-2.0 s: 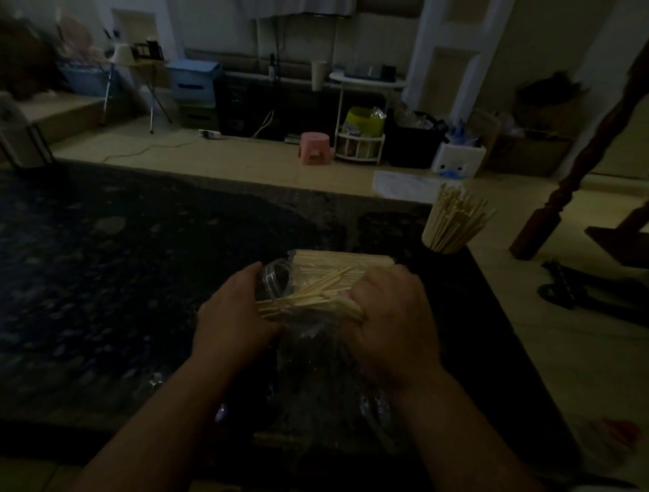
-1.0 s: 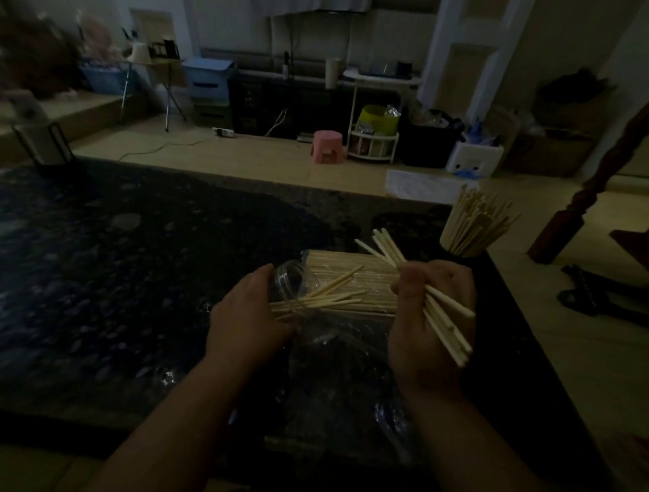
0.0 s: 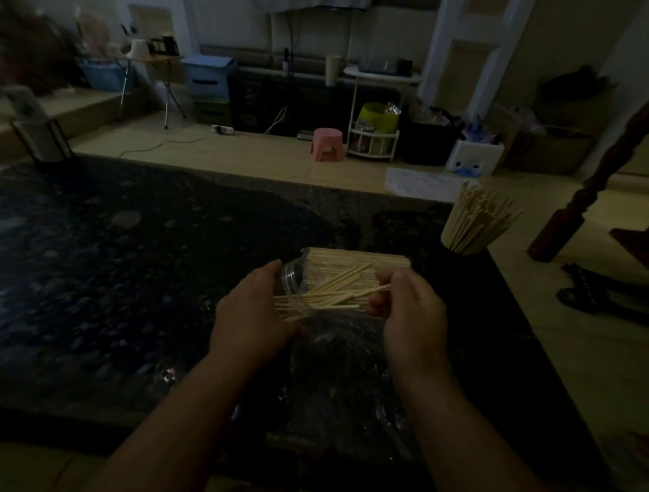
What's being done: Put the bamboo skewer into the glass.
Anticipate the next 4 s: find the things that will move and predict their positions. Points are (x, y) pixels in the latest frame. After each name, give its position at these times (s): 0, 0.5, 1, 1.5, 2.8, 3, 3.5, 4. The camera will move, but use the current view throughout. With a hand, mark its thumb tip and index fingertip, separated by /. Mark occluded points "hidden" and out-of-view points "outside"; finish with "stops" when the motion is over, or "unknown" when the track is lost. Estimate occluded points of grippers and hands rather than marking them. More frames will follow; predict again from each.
clear glass jar: (286, 289) (281, 284) (273, 277) (269, 269) (273, 271) (273, 273) (278, 274) (277, 281)
bunch of bamboo skewers: hidden hidden hidden hidden (368, 329) (368, 334) (373, 349) (391, 355)
left hand: (312, 312)/(277, 255) (302, 314)/(268, 254) (296, 306)/(255, 250) (292, 300)/(249, 242) (300, 304)/(256, 245) (298, 304)/(255, 244) (299, 312)/(261, 248) (299, 311)/(262, 253)
right hand: (399, 271)/(376, 273) (381, 277)/(370, 296) (346, 354)/(330, 343) (340, 327)/(344, 310) (334, 332)/(342, 315) (342, 329)/(345, 316) (331, 333)/(333, 318) (331, 337)/(344, 336)

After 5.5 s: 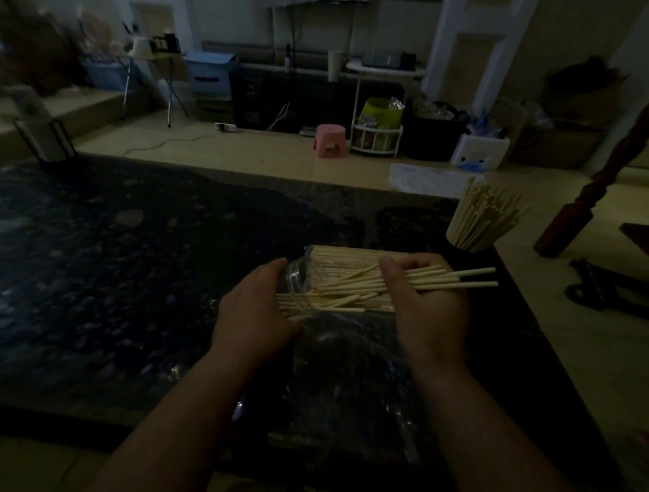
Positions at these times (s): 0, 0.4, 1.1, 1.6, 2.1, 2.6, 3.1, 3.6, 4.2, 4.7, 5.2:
clear glass jar: (290, 289) (289, 286) (289, 286) (281, 279) (273, 272) (271, 267) (271, 268) (272, 269) (276, 272) (278, 285) (285, 290)
bunch of bamboo skewers: (404, 282) (334, 293) hidden hidden hidden hidden hidden hidden hidden hidden hidden
bunch of bamboo skewers: hidden hidden hidden hidden hidden hidden (368, 308) (368, 316) (380, 362) (404, 336) (389, 301)
left hand: (319, 313)/(284, 253) (321, 310)/(285, 253) (316, 316)/(283, 253) (309, 313)/(270, 251) (293, 305)/(254, 244) (296, 300)/(255, 245) (295, 303)/(254, 244) (295, 303)/(255, 243) (296, 309)/(258, 246) (300, 323)/(262, 256) (303, 327)/(277, 269)
right hand: (386, 256)/(397, 266) (391, 262)/(394, 264) (390, 278)/(374, 264) (378, 296)/(370, 300) (341, 353)/(338, 312) (336, 321)/(340, 292) (338, 324)/(339, 293) (336, 324)/(344, 306) (329, 351)/(331, 336) (344, 318)/(364, 321) (376, 280)/(377, 276)

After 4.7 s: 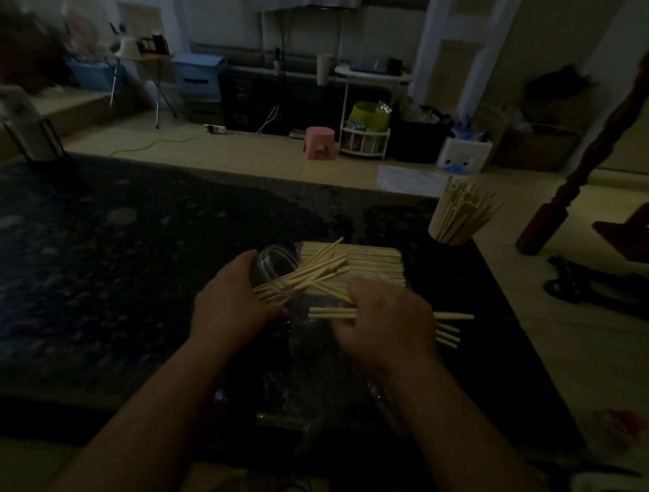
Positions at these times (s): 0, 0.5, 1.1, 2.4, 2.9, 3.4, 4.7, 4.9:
clear glass jar: (271, 275) (278, 280) (278, 282) (277, 279) (263, 268) stops
bunch of bamboo skewers: (387, 317) (374, 284) (365, 277) hidden hidden hidden hidden hidden
bunch of bamboo skewers: hidden hidden hidden hidden hidden hidden (361, 319) (366, 332)
left hand: (292, 310)/(256, 248) (295, 314)/(270, 260) (302, 306)/(277, 260) (300, 303)/(271, 254) (282, 301)/(251, 246) (284, 292)/(251, 241) (288, 297)/(253, 242) (287, 298)/(256, 243)
right hand: (333, 301)/(352, 304) (361, 266)/(362, 263) (369, 248)/(354, 267) (379, 254)/(365, 265) (337, 329)/(332, 335) (337, 315)/(341, 302) (327, 316)/(331, 299) (329, 320)/(328, 300)

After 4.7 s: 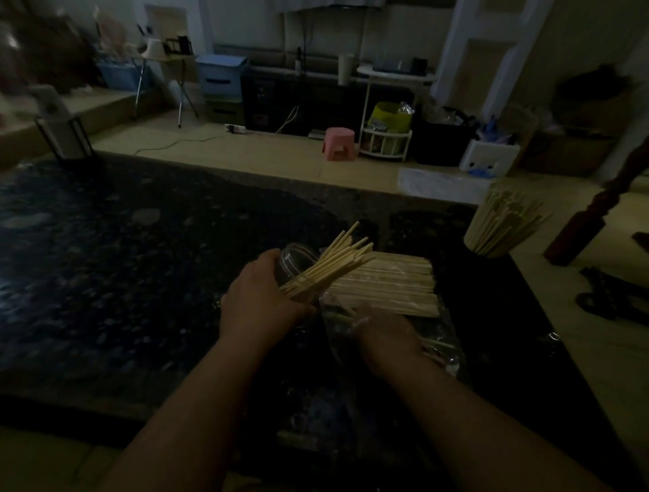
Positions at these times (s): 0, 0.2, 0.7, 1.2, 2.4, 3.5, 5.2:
clear glass jar: (294, 273) (295, 274) (297, 281) (299, 285) (306, 292) (303, 285) (293, 270)
bunch of bamboo skewers: (390, 334) (397, 350) (434, 361) (422, 296) (404, 291) hidden hidden
left hand: (318, 310)/(282, 250) (316, 312)/(285, 251) (322, 320)/(289, 258) (320, 325)/(292, 263) (329, 327)/(303, 266) (329, 321)/(297, 263) (316, 305)/(279, 246)
right hand: (355, 329)/(358, 311) (358, 335)/(356, 312) (373, 342)/(387, 349) (407, 285)/(412, 294) (400, 267)/(406, 273) (406, 274)/(400, 285) unknown

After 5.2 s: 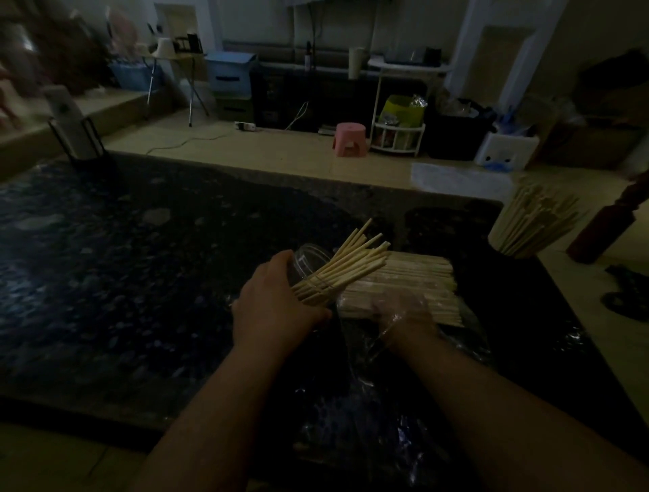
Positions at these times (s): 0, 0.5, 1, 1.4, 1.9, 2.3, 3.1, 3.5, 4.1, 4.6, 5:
clear glass jar: (307, 274) (308, 275) (307, 279) (311, 287) (318, 293) (319, 295) (323, 296) (314, 291) (305, 282) (302, 276) (306, 276)
bunch of bamboo skewers: hidden (417, 334) (423, 380) (463, 353) (473, 291) (476, 294) (370, 306) hidden hidden hidden hidden
left hand: (332, 311)/(292, 248) (332, 314)/(292, 249) (333, 320)/(293, 257) (336, 325)/(295, 260) (342, 332)/(306, 266) (339, 336)/(308, 267) (344, 333)/(314, 266) (339, 330)/(302, 262) (331, 318)/(289, 255) (327, 313)/(286, 252) (332, 312)/(291, 253)

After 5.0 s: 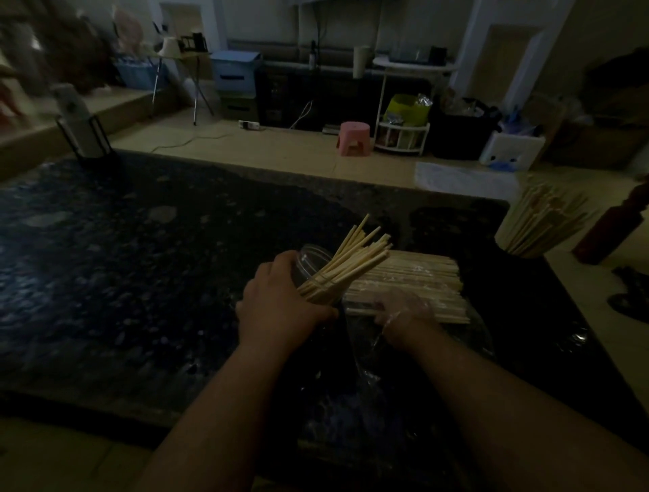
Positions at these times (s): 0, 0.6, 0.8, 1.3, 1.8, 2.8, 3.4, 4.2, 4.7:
clear glass jar: (312, 274) (313, 275) (315, 276) (319, 286) (322, 290) (328, 299) (331, 298) (329, 295) (318, 286)
bunch of bamboo skewers: (408, 313) (424, 332) (424, 345) (450, 384) (492, 321) (459, 299) (401, 302) hidden hidden
left hand: (339, 310)/(298, 251) (339, 312)/(301, 253) (343, 314)/(303, 252) (344, 326)/(303, 258) (344, 330)/(312, 265) (352, 332)/(323, 274) (354, 334)/(328, 272) (348, 334)/(323, 270) (345, 322)/(310, 262)
right hand: (375, 317)/(373, 301) (378, 319)/(380, 303) (385, 332)/(382, 315) (387, 362)/(394, 360) (476, 278)/(464, 298) (456, 268)/(448, 293) (447, 273)/(454, 274) (446, 279)/(440, 287) (399, 355)/(408, 374)

